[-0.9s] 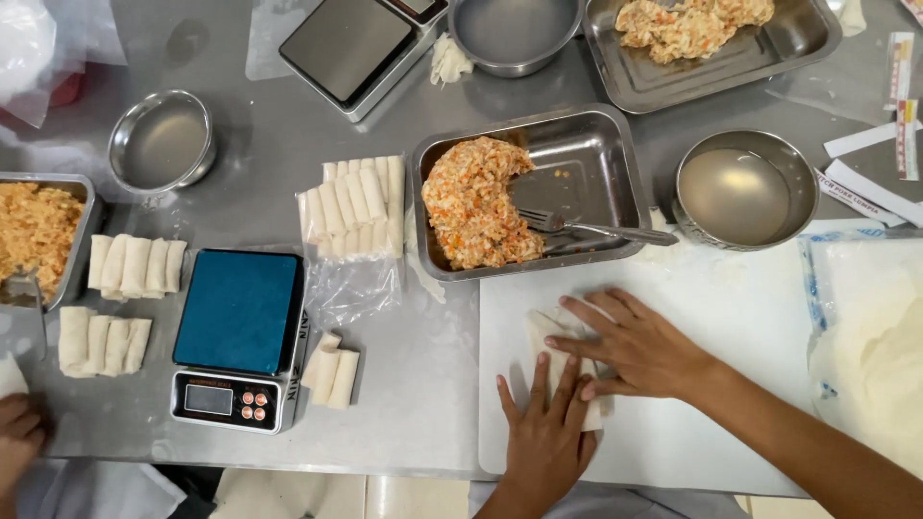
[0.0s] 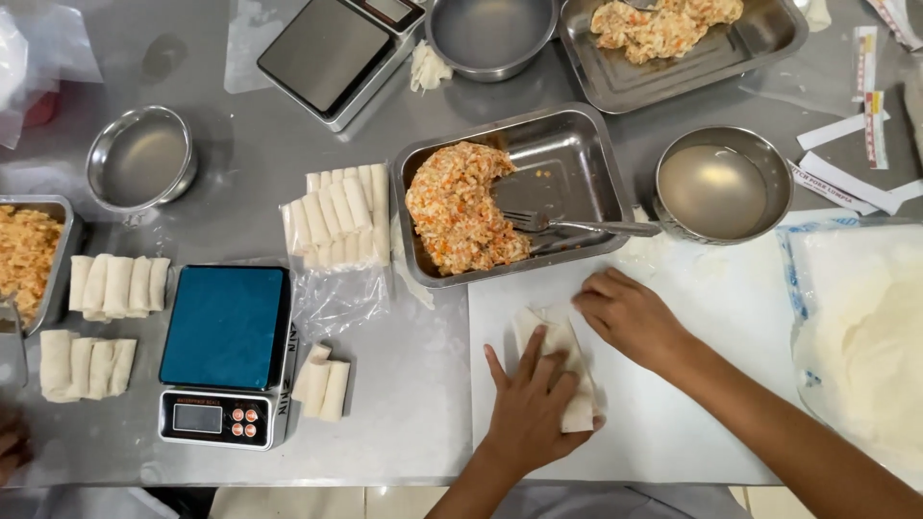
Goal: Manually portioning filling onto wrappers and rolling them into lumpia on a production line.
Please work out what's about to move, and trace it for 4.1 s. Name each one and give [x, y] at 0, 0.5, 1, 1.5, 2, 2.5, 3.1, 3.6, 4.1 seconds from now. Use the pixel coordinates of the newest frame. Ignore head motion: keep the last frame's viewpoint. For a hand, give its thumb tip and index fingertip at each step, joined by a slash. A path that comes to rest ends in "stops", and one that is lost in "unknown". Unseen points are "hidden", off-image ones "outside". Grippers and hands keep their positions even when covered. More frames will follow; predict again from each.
white lumpia wrapper with filling: [560, 371] [559, 371] [551, 352] [548, 347] [546, 337] [543, 338] [542, 324] [531, 303] [427, 371]
left hand: [602, 420]/[570, 390] [600, 420]/[565, 389] [546, 384]/[546, 384] [543, 380]/[551, 367] [539, 364]/[549, 353] [523, 342]/[530, 343] [532, 335]/[531, 321] [535, 316]/[521, 298] [381, 335]/[399, 347]
right hand: [585, 308]/[581, 310] [632, 353]/[626, 319] [575, 385]/[569, 376] [574, 377]/[559, 365] [579, 377]/[555, 359] [562, 338]/[550, 334] [559, 329]/[552, 318] [548, 314]/[538, 289] [505, 400]/[486, 360]

